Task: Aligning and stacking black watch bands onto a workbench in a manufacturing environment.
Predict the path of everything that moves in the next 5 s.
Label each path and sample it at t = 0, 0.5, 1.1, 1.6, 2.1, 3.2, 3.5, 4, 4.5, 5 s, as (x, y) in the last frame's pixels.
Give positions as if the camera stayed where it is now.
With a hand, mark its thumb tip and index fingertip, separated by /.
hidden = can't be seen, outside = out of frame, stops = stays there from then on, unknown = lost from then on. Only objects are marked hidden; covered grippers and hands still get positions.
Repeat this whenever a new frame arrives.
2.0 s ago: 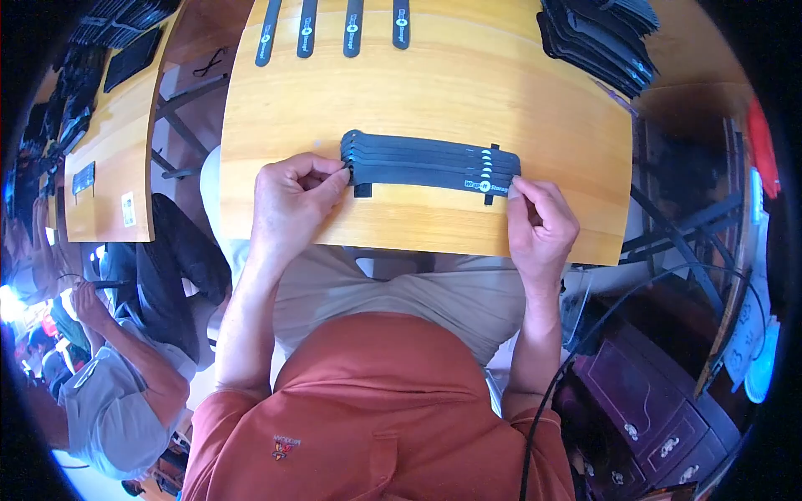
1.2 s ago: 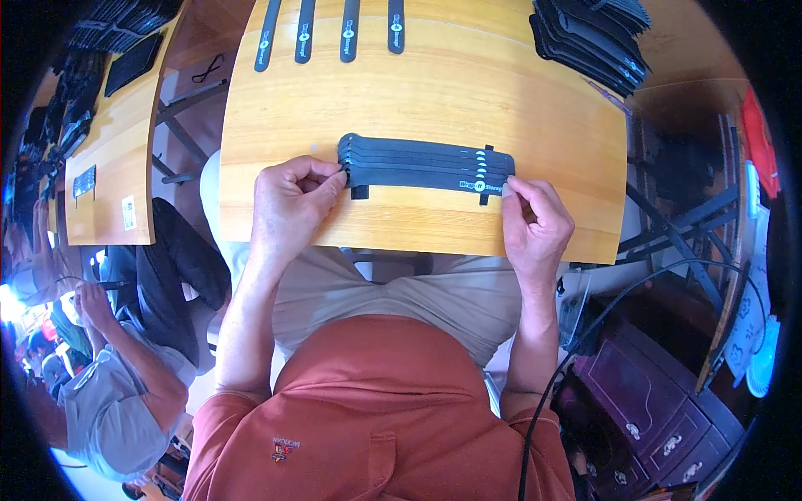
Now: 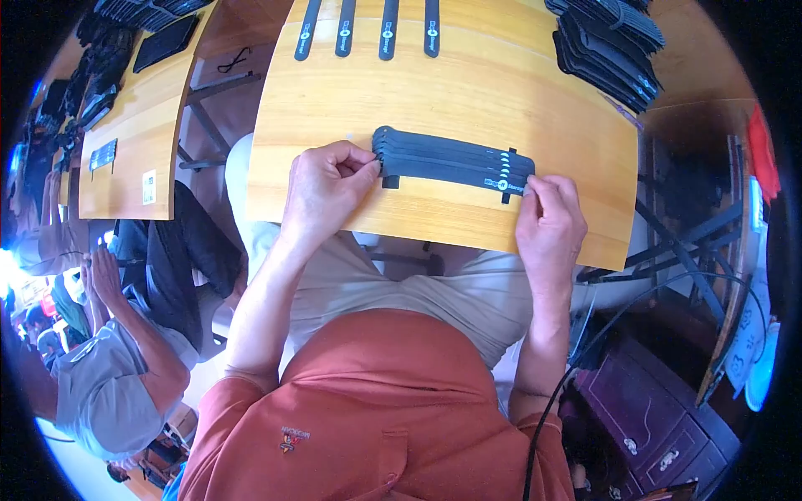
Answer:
black strap with logo: (432, 18) (432, 18) (432, 18) (432, 18) outside (583, 222) (560, 264) (487, 276) (458, 229) (456, 197)
left hand: (373, 169)/(369, 166) (373, 164)/(368, 163) (376, 173)/(372, 153) (375, 209)/(373, 152) (380, 208)/(378, 155) (437, 277)/(436, 251) (536, 300)/(535, 295) (446, 213)/(455, 210) (382, 198)/(386, 189) (373, 175)/(378, 167)
right hand: (529, 191)/(530, 179) (377, 212)/(395, 161) (490, 217)/(509, 177) (497, 211)/(514, 179) (429, 73)/(435, 46) (558, 275)/(563, 270) (518, 313)/(522, 310) (509, 306)/(512, 301) (528, 237)/(531, 226) (532, 207)/(531, 196)

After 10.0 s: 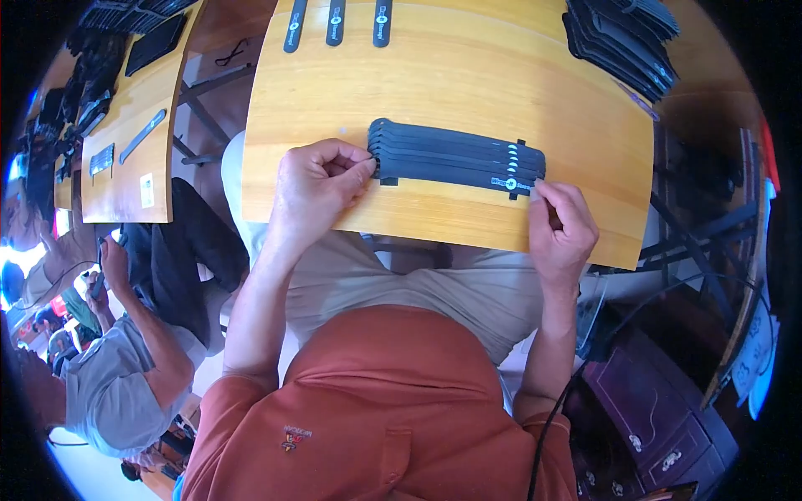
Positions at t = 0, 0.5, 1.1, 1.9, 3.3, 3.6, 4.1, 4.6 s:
black strap with logo: (383, 11) (383, 11) (383, 11) (383, 11) (487, 40) (350, 220) (423, 211) (445, 199)
left hand: (372, 162)/(369, 163) (371, 162)/(369, 163) (371, 165)/(368, 164) (369, 169)/(365, 157) (375, 209)/(371, 163) (347, 159)/(396, 151) (328, 181)/(349, 175) (366, 187)/(368, 180)
right hand: (537, 193)/(538, 185) (538, 194)/(538, 185) (539, 200)/(540, 189) (497, 219)/(522, 174) (517, 76)/(513, 50) (435, 289)/(432, 290) (512, 226)/(523, 204) (535, 209)/(538, 199)

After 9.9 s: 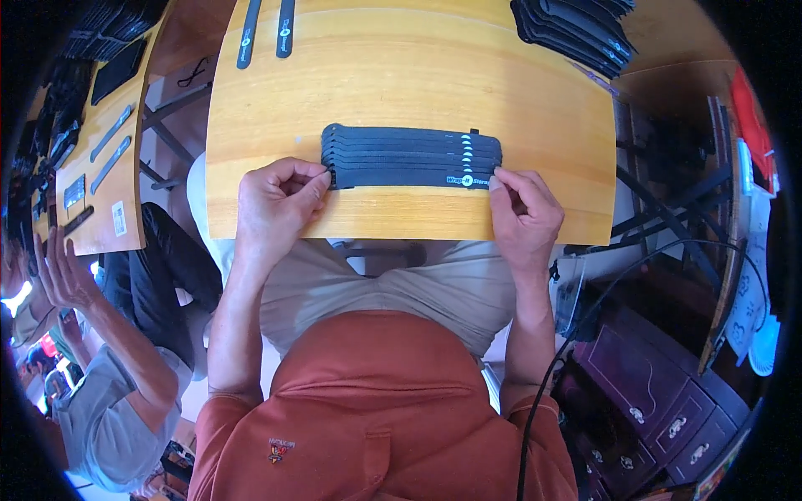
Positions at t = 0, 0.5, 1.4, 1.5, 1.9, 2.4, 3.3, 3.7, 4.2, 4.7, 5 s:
left hand: (326, 175)/(325, 178) (326, 176)/(324, 177) (330, 176)/(328, 177) (330, 175)/(328, 177) (327, 175)/(326, 176) (323, 175)/(322, 175) (370, 216)/(363, 170) (371, 215)/(363, 169) (374, 217)/(367, 166) (341, 231)/(337, 173) (337, 228)/(331, 168)
right hand: (496, 181)/(496, 174) (495, 182)/(496, 175) (497, 182)/(497, 172) (498, 183)/(497, 173) (494, 182)/(496, 174) (419, 195)/(427, 172) (403, 207)/(411, 176) (422, 215)/(428, 184) (442, 207)/(458, 177) (413, 214)/(423, 169) (413, 182)/(422, 153)

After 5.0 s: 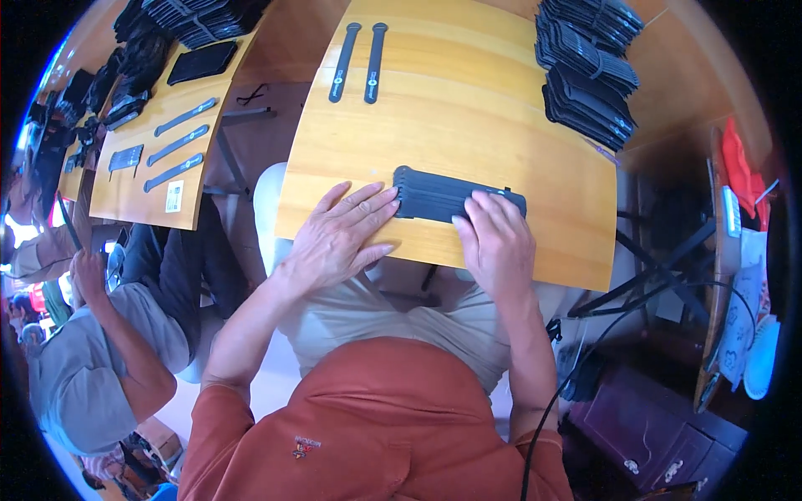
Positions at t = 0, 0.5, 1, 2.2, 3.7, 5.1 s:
black strap with logo: (375, 63) (374, 61) (418, 80) (424, 247) (457, 222) (459, 220)
left hand: (389, 252)/(393, 202) (395, 250)/(393, 206) (395, 250)/(394, 202) (358, 219)/(370, 214) (385, 211)/(384, 213) (383, 215)/(381, 215)
right hand: (457, 224)/(467, 201) (374, 109)/(379, 96) (423, 126)/(434, 124) (486, 276)/(486, 266) (519, 242)/(522, 232) (518, 237)/(518, 229)

